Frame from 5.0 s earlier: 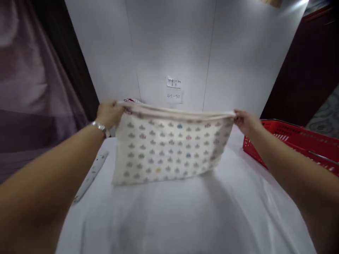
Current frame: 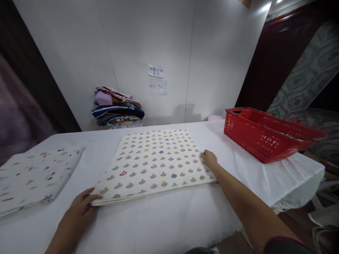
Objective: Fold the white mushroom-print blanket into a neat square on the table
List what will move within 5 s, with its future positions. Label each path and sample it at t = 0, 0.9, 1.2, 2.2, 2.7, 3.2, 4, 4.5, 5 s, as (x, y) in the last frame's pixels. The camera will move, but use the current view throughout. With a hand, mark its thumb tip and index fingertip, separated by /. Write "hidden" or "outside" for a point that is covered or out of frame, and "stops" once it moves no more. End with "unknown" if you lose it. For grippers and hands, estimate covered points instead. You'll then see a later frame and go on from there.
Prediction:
left hand: (94, 202)/(100, 198) (94, 203)/(100, 199) (98, 202)/(103, 192) (167, 189)/(169, 189) (167, 181)/(168, 183) (165, 184)/(164, 190) (163, 187)/(166, 188) (160, 191)/(167, 189) (157, 184)/(164, 184)
right hand: (203, 154)/(203, 156) (202, 152)/(203, 153) (216, 171)/(212, 168) (204, 182)/(200, 181) (203, 176)/(199, 176) (203, 180)/(199, 182) (203, 182)/(199, 183) (207, 183)/(200, 182) (212, 173)/(204, 174)

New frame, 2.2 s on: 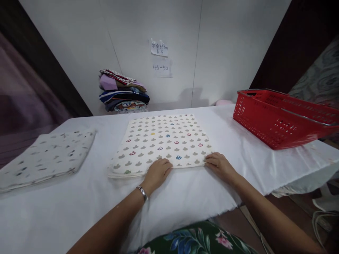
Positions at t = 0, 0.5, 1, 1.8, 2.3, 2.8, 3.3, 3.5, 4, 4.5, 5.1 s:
white mushroom-print blanket: (163, 140) (163, 140) (162, 140) (162, 141) (162, 141) (162, 140) (162, 140) (162, 139) (162, 139) (162, 137) (162, 81)
left hand: (171, 168)/(173, 168) (171, 162)/(172, 163) (169, 164)/(169, 169) (167, 167)/(170, 168) (164, 170)/(171, 168) (162, 164)/(169, 164) (161, 162)/(168, 163) (162, 166)/(169, 164) (152, 169)/(161, 166) (131, 170)/(142, 163) (113, 50)/(112, 54)
right hand: (207, 164)/(203, 163) (207, 158)/(203, 159) (206, 162)/(203, 164) (206, 164)/(202, 165) (210, 165)/(203, 164) (216, 157)/(207, 157) (215, 152)/(211, 156) (213, 157)/(212, 161) (212, 157)/(209, 162) (212, 152)/(210, 157) (214, 62)/(210, 63)

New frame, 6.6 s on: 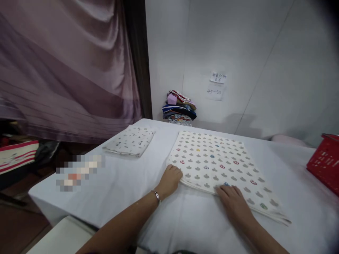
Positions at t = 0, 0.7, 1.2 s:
left hand: (176, 177)/(181, 179) (174, 162)/(170, 161) (171, 154)/(176, 157)
right hand: (228, 198)/(216, 190) (186, 169)/(184, 170) (182, 182)/(177, 181)

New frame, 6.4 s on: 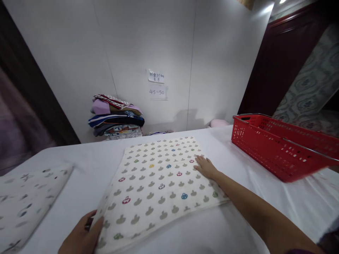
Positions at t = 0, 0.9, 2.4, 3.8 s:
right hand: (195, 164)/(195, 157) (178, 177)/(178, 167) (229, 192)/(234, 199) (232, 192)/(238, 194)

